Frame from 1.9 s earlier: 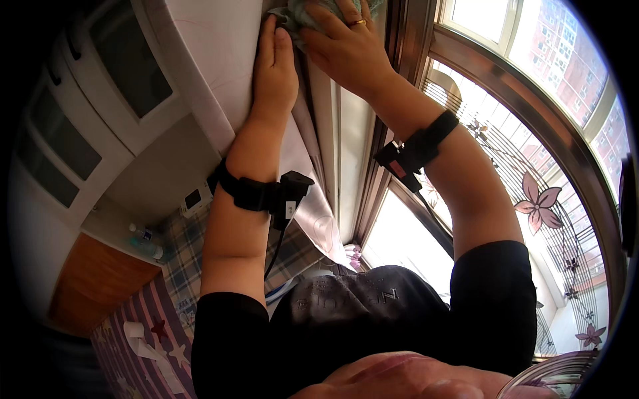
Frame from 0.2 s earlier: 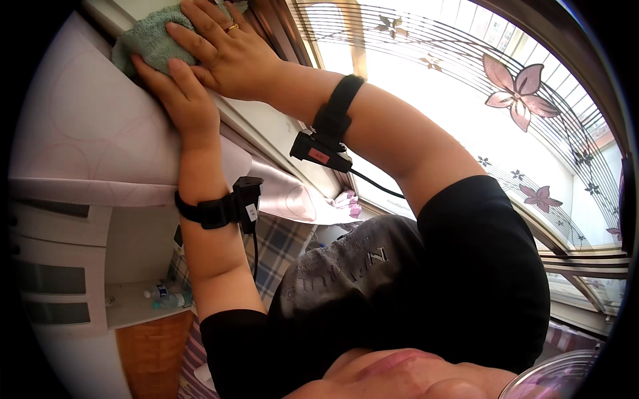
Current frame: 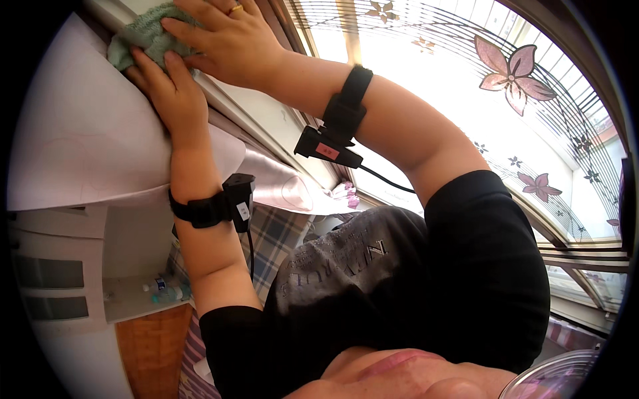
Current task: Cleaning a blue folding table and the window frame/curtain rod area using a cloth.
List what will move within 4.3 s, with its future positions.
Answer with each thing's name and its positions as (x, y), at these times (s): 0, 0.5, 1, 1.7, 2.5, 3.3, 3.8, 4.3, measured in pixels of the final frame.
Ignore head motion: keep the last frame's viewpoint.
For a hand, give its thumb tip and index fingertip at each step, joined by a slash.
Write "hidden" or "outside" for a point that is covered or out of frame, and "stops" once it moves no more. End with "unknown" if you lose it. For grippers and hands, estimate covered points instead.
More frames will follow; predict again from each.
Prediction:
green cleaning cloth: (150, 36) (168, 50) (185, 68) (219, 87) (234, 99) (246, 112) (252, 115) (268, 129)
pale pink curtain: (90, 135) (167, 178) stops
left hand: (173, 46)/(146, 39) (182, 59)/(150, 50) (202, 75)/(175, 61) (229, 100)/(206, 86) (249, 112)/(232, 108) (257, 125)/(242, 121) (259, 129)/(245, 124) (270, 142)/(259, 138)
right hand: (188, 51)/(177, 20) (201, 63)/(188, 42) (216, 54)/(199, 36) (243, 88)/(226, 69) (261, 97)/(245, 81) (271, 106)/(258, 96) (273, 109)/(263, 100) (287, 125)/(275, 114)

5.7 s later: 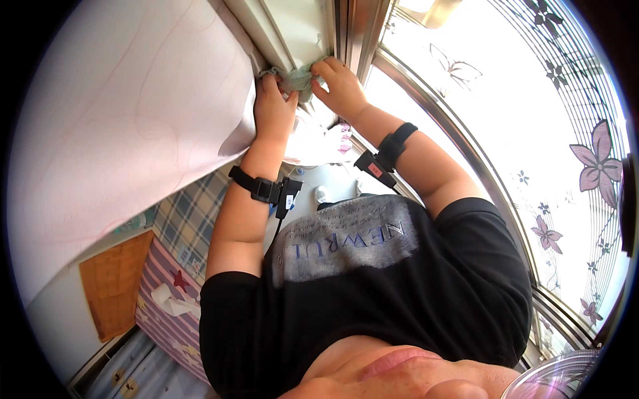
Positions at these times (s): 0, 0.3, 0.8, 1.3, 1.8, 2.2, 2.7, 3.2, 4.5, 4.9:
green cleaning cloth: (297, 79) (297, 86) (301, 92) (302, 95) (309, 101) (307, 103) (313, 110) (313, 110) outside hidden
left hand: (295, 88)/(279, 79) (297, 94)/(282, 82) (295, 95)/(285, 88) (299, 101)/(284, 90) (304, 103)/(285, 95) (306, 105)/(291, 94) (317, 114)/(306, 102) (314, 112)/(312, 105) outside unknown
right hand: (314, 78)/(315, 70) (315, 84)/(313, 74) (320, 86)/(314, 77) (318, 92)/(319, 79) (321, 95)/(327, 85) (317, 100)/(330, 87) (321, 106)/(332, 95) (307, 115)/(322, 101) outside unknown

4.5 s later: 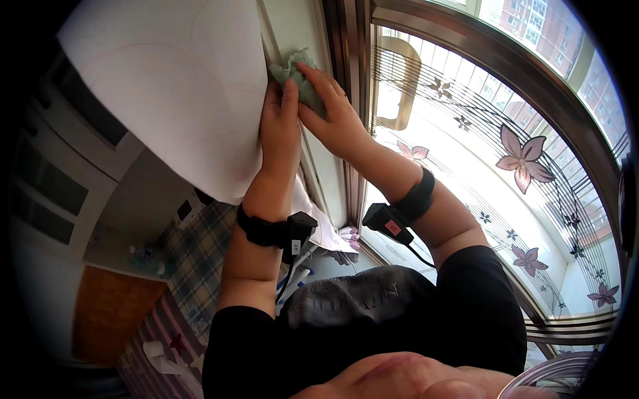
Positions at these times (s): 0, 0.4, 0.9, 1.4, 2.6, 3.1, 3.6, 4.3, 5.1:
green cleaning cloth: (298, 78) (297, 44) (298, 2) outside (307, 12) (323, 36) (327, 56) (325, 76) (330, 101)
pale pink curtain: (180, 85) (171, 50) (184, 39) hidden (175, 62) (189, 53) (194, 69) (190, 89) (216, 108)
left hand: (291, 81)/(292, 71) (290, 33)/(253, 2) (288, 25)/(242, 4) unknown
right hand: (303, 100)/(308, 63) outside outside outside (323, 19)/outside (338, 49)/(341, 20) (325, 75)/(338, 45) (331, 90)/(336, 65) (334, 114)/(340, 93)

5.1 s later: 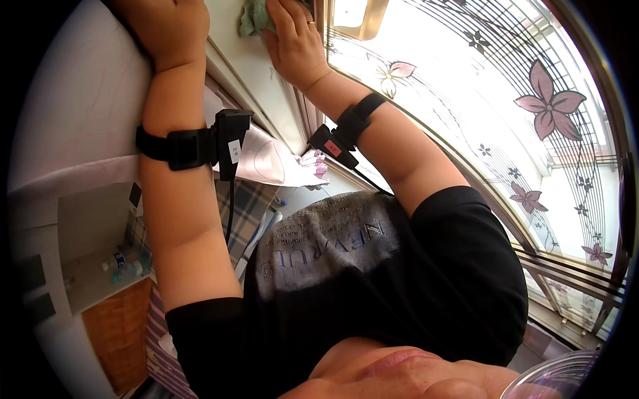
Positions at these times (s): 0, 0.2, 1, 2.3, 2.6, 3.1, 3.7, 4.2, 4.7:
green cleaning cloth: (257, 17) (262, 21) (267, 35) (290, 67) (288, 70) (295, 85) (296, 98) (298, 105) (296, 125)
pale pink curtain: (85, 105) (76, 113) (96, 122) (123, 151) (120, 154) (125, 152) (117, 152) (115, 162) (113, 170)
right hand: (266, 32)/(270, 3) (265, 37)/(271, 6) (268, 52)/(272, 23) (284, 78)/(294, 67) (284, 81)/(294, 68) (288, 94)/(298, 83) (293, 105)/(299, 94) (295, 111)/(303, 98) (297, 125)/(299, 106)

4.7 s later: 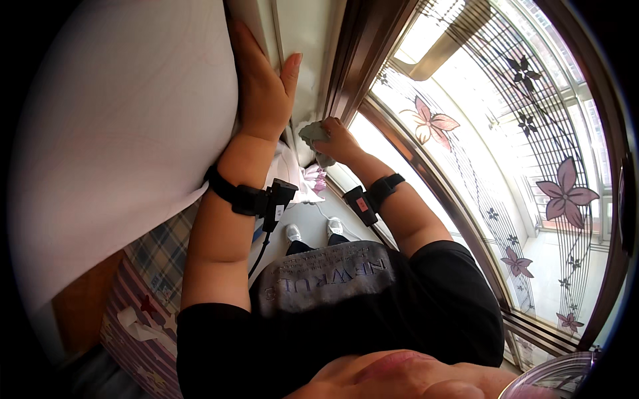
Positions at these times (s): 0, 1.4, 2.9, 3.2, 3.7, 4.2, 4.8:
green cleaning cloth: (316, 140) hidden outside outside outside (397, 12) (392, 50)
pale pink curtain: (120, 135) (149, 65) stops

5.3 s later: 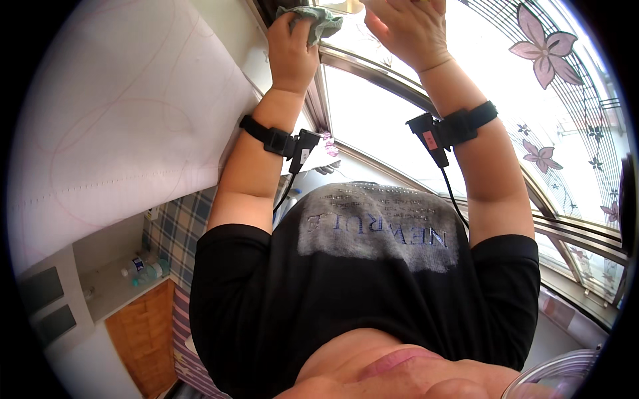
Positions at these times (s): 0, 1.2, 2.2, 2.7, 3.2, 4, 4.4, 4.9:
green cleaning cloth: (316, 22) (315, 61) (325, 92) outside hidden hidden hidden hidden
left hand: (312, 32)/(311, 14) (314, 68)/(314, 58) (320, 95)/(323, 84) (308, 3)/outside unknown
right hand: (372, 13)/(367, 4) (352, 70)/(343, 64) (357, 113)/(354, 101) (399, 11)/outside unknown

